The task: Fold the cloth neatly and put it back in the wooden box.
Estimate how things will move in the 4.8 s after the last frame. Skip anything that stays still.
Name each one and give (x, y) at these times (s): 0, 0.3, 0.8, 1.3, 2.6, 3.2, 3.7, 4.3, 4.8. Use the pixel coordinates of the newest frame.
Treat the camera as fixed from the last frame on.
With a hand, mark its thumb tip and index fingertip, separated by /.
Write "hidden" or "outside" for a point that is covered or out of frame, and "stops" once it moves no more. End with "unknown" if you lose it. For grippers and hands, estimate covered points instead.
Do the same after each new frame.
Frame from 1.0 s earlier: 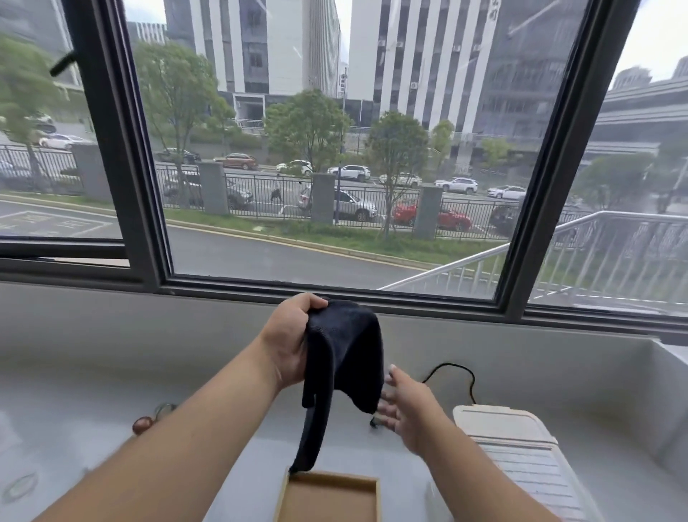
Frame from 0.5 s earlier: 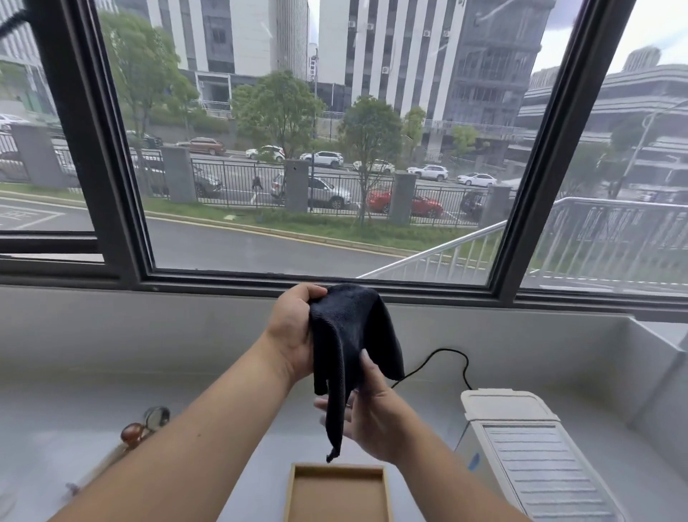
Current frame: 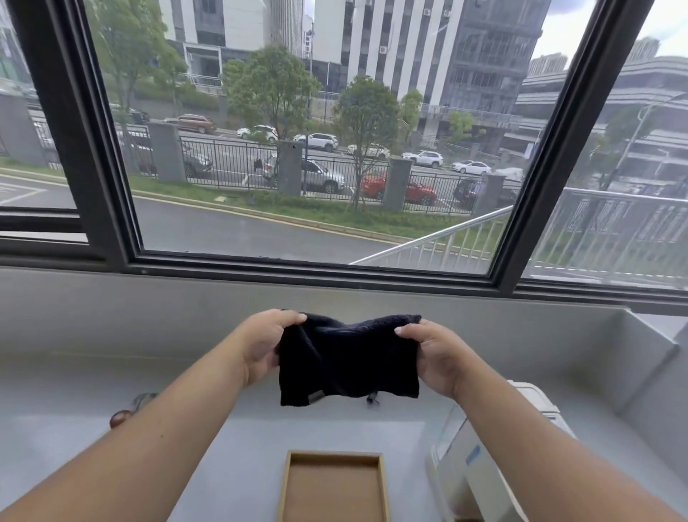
dark navy cloth: (348, 357) (353, 369) (349, 381) (349, 391) (353, 407) (350, 384) (353, 364) (357, 364) (356, 372)
left hand: (303, 320)/(309, 325) (305, 343)/(297, 338) (296, 359)/(296, 357) (293, 366)/(288, 368) (332, 387)/(343, 376) (340, 378)/(341, 374) (349, 351)/(354, 344) (353, 352)/(361, 342) (339, 367)/(339, 361)
right hand: (397, 337)/(387, 330) (410, 350)/(401, 343) (406, 356)/(401, 353) (404, 362)/(407, 369) (355, 388)/(349, 375) (362, 353)/(362, 340) (380, 347)/(349, 387) (370, 352)/(343, 380) (375, 368)/(373, 361)

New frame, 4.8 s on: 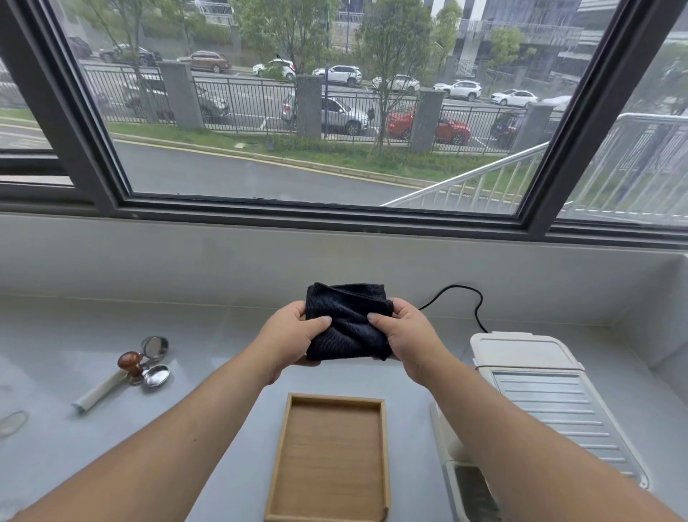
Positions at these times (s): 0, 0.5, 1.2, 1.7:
dark navy cloth: (347, 322) (344, 356) (338, 411) (332, 442)
left hand: (327, 316)/(328, 310) (320, 351)/(318, 347) (312, 408)/(312, 404) (311, 437)/(306, 436)
right hand: (370, 318)/(367, 310) (370, 353)/(368, 349) (363, 406)/(361, 404) (360, 438)/(355, 434)

